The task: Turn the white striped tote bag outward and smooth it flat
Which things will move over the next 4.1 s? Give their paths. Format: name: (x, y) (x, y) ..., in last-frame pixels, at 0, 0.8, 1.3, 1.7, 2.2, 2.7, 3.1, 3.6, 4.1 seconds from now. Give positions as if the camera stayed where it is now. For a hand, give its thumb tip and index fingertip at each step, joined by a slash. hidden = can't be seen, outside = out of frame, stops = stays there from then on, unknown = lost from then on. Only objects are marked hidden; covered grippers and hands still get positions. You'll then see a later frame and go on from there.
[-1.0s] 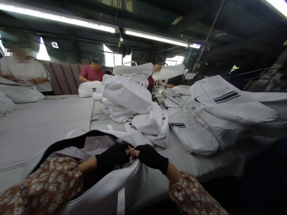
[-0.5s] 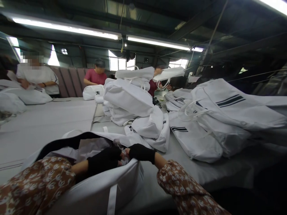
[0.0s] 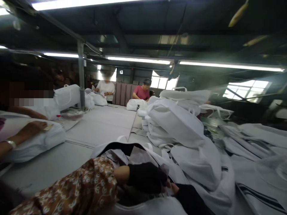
white striped tote bag: (135, 182) (115, 167) (113, 162) (103, 157) (101, 167) (94, 176) (94, 178) (109, 184) (123, 190)
left hand: (162, 173)/(166, 172) (96, 151)/(101, 147) (91, 166)/(92, 155) (90, 168)/(85, 152) (88, 152)/(91, 148) (79, 169)/(80, 172) (81, 166)/(82, 172) unknown

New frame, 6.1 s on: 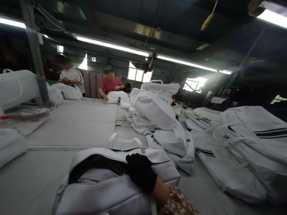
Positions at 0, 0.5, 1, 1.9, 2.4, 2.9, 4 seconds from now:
white striped tote bag: (117, 182) (116, 159) (117, 155) (113, 156) (114, 153) (120, 147) (119, 148)
right hand: (126, 164)/(128, 160) (123, 178)/(118, 165) unknown

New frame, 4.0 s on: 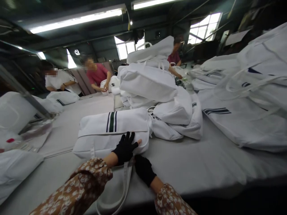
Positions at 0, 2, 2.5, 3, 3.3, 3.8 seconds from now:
white striped tote bag: (113, 136) (97, 130) (94, 127) (84, 129) (91, 127) (95, 126)
right hand: (137, 160)/(135, 158) (68, 151)/(66, 141) (79, 151)/(69, 146) (77, 151)/(69, 144) (80, 152)/(67, 151) (79, 139)/(77, 130)

